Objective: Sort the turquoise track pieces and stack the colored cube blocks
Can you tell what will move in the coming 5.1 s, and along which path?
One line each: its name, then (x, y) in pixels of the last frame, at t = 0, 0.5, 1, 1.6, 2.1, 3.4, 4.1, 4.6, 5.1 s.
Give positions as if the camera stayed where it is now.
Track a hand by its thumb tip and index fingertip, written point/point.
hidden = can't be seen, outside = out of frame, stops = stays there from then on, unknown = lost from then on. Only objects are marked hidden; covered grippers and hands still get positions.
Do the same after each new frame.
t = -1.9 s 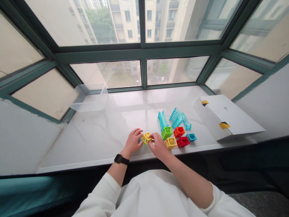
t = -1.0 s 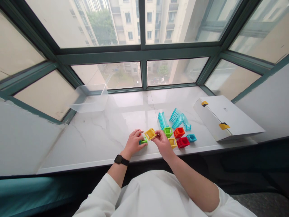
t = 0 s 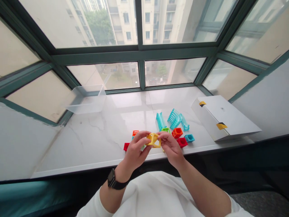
yellow cube block: (154, 140) (155, 141) (154, 143) (160, 139) (165, 142) (173, 141) stops
left hand: (150, 145)/(152, 145) (149, 144)/(155, 143) (152, 145)/(160, 133) (150, 144)/(153, 140) (162, 148)/(160, 136) (168, 149)/(165, 137) (168, 149)/(165, 137) (168, 148)/(168, 139) (169, 147)/(169, 140)
right hand: (162, 142)/(159, 139) (157, 147)/(157, 135) (158, 149)/(159, 138) (163, 146)/(165, 135) (169, 149)/(166, 133) (175, 145)/(173, 137) stops

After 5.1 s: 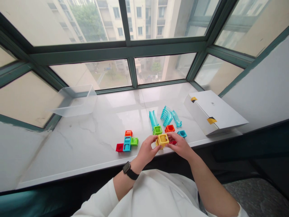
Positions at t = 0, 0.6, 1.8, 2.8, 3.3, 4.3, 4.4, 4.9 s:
green cube block: (135, 142) (135, 142) (135, 142) (135, 142) (132, 135) (139, 143) (139, 145) (142, 145)
left hand: (161, 145)/(161, 138) (160, 146)/(160, 137) (123, 138)/(123, 138) (130, 138)/(132, 134) (130, 138)/(132, 133) (131, 139)/(138, 136) (132, 141)/(139, 141) (140, 152)/(140, 150)
right hand: (165, 144)/(164, 136) (166, 144)/(164, 137) (170, 138)/(169, 127) (137, 146)/(134, 139) (135, 140)/(133, 131) (146, 147)/(140, 134) (147, 149)/(139, 137) (146, 153)/(143, 134)

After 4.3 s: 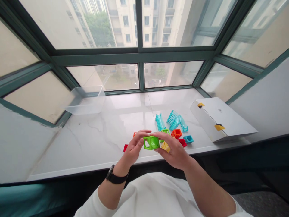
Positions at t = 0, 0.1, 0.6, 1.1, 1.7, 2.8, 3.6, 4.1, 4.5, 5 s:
green cube block: (151, 143) (152, 145) (155, 145) (157, 147) (158, 145) (163, 136) (173, 125) (168, 127) (168, 128) (167, 130)
left hand: (143, 139)/(149, 136) (145, 141)/(150, 142) (153, 152)/(153, 150) (156, 155)/(165, 148) (159, 154)/(164, 149) (156, 137)/(159, 139) (163, 137)/(161, 127) (164, 137)/(162, 126) (163, 137)/(161, 126) (164, 137)/(163, 129)
right hand: (157, 148)/(153, 135) (159, 149)/(153, 137) (159, 153)/(157, 134) (162, 151)/(158, 136) (163, 150)/(160, 135) (167, 147)/(168, 128) (176, 129)/(175, 121) (172, 131)/(169, 123) (172, 131)/(169, 123) (172, 133)/(168, 125)

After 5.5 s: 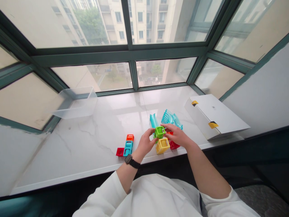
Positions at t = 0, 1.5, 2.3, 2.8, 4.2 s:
orange cube block: (130, 137) (130, 137) (130, 137) (133, 140) (138, 149)
left hand: (157, 139)/(157, 130) (143, 130)/(142, 125) (122, 140)/(122, 137) (135, 143)/(133, 138) (129, 143)/(129, 137)
right hand: (165, 134)/(160, 126) (165, 136)/(161, 131) (176, 128)/(169, 119) (142, 151)/(130, 143) (139, 151)/(134, 145)

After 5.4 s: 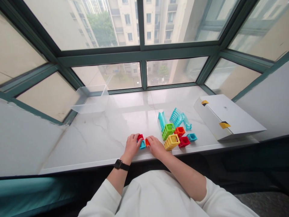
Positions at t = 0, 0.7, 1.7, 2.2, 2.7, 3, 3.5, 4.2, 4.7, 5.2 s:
orange cube block: (147, 142) (146, 136) (152, 138) (152, 139) (150, 137) (150, 136) (154, 139) (170, 143) (199, 125) (186, 128)
left hand: (141, 139)/(140, 135) (140, 139)/(141, 135) (150, 143)/(149, 131) (150, 145)/(149, 133) (148, 145)/(145, 133) (149, 144)/(143, 133) (156, 146)/(149, 135) (166, 151)/(160, 138) (150, 140)/(149, 135) (146, 140)/(146, 138)
right hand: (148, 145)/(145, 139) (146, 141)/(147, 133) (157, 136)/(149, 136) (157, 137)/(149, 136) (154, 142)/(147, 137) (154, 144)/(151, 136) (157, 145)/(159, 128) (170, 148)/(169, 133) (198, 129)/(200, 120) (186, 130)/(186, 123)

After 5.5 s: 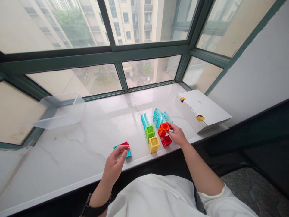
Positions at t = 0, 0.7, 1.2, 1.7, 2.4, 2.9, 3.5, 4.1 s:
left hand: (127, 151)/(128, 148) (127, 151)/(129, 149) (126, 152)/(129, 150) (125, 151)/(127, 149) (116, 148)/(119, 145) (115, 149)/(117, 147) (112, 149)/(113, 144) (118, 153)/(119, 145)
right hand: (167, 130)/(165, 122) (167, 131)/(164, 123) (166, 131)/(163, 125) (166, 131)/(164, 124) (167, 132)/(164, 124) (167, 132)/(166, 124) (165, 128)/(163, 121) (125, 159)/(120, 146)

